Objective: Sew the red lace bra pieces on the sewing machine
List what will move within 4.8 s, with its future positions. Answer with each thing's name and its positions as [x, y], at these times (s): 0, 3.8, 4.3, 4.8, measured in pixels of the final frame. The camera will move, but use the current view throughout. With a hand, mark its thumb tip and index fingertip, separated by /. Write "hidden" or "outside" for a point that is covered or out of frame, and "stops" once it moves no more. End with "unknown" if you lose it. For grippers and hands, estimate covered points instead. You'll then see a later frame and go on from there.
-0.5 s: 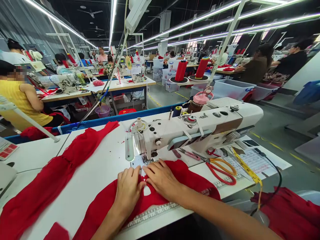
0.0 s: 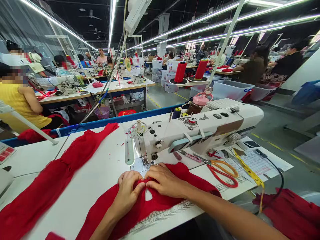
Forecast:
red lace bra piece: [146, 185] [164, 172] [171, 170] [143, 182]

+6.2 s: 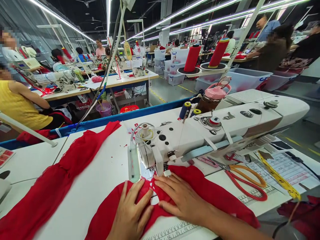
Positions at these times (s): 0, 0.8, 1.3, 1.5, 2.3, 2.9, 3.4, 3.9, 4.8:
left hand: [146, 203]/[152, 189] [149, 210]/[144, 180] stops
right hand: [161, 203]/[153, 183] [160, 218]/[154, 180] stops

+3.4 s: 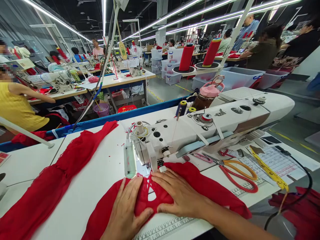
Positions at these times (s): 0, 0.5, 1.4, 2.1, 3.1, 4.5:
red lace bra piece: [150, 187] [149, 187] [149, 187] [149, 188] [130, 210] [125, 226]
left hand: [146, 205]/[141, 178] [147, 205]/[141, 178] [148, 207]/[143, 183] [147, 206]/[143, 183] [126, 197]/[130, 197] [125, 206]/[129, 206]

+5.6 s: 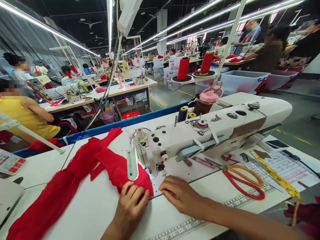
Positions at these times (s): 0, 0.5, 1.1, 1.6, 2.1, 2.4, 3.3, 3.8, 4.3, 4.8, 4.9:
red lace bra piece: [124, 175] [125, 178] [121, 175] [118, 175] [118, 175] [120, 175] [117, 171] [117, 176] [118, 177] [119, 171] [119, 170]
left hand: [143, 196]/[151, 193] [144, 201]/[151, 196] [144, 195]/[151, 185] [141, 189]/[143, 192] [148, 179]/[148, 173] [149, 193]/[155, 185] [138, 193]/[149, 178] [137, 198]/[146, 186] [138, 197]/[146, 186] [145, 189]/[151, 179] [145, 187]/[152, 176]
right hand: [164, 191]/[161, 194] [158, 192]/[154, 194] [153, 196]/[151, 194] [150, 197]/[152, 203] [158, 190]/[159, 196] [159, 191]/[159, 194] [159, 186]/[153, 180] [155, 187]/[149, 183] [161, 178]/[151, 177] [163, 188]/[155, 186] [162, 188]/[154, 185]

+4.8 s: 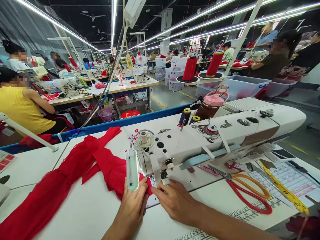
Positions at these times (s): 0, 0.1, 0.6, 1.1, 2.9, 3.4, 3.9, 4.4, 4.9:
red lace bra piece: [116, 174] [116, 173] [115, 167] [113, 165] [112, 165] [113, 162] [113, 164] [105, 178] outside
left hand: [143, 195]/[150, 184] [143, 193]/[151, 182] [144, 187]/[152, 179] [142, 189]/[149, 183] unknown
right hand: [163, 196]/[154, 193] [162, 195]/[154, 192] [162, 189]/[154, 183] [163, 190]/[157, 188] [163, 187]/[160, 189] [168, 177]/[164, 181] [167, 179]/[162, 184] [151, 205]/[147, 205] outside

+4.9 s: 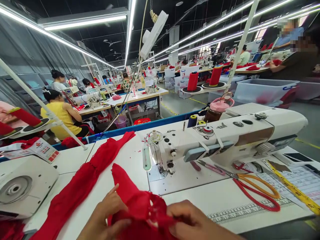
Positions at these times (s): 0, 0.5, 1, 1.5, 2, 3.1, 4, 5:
red lace bra piece: [142, 212] [161, 193] [164, 190] [163, 191] [163, 190] [163, 191] [163, 192] [161, 193]
left hand: [128, 216]/[128, 213] [152, 196]/[155, 184] [169, 208]/[166, 192] [164, 210]/[164, 193] [159, 202]/[160, 190] [160, 204]/[158, 188] [160, 207]/[159, 188] [154, 210]/[162, 200]
right hand: [167, 225]/[172, 234] [181, 197]/[172, 187] [171, 196]/[165, 192] [169, 205]/[166, 192] [169, 198]/[167, 191] [170, 209]/[165, 190] [170, 211]/[165, 190] [168, 196]/[160, 190]

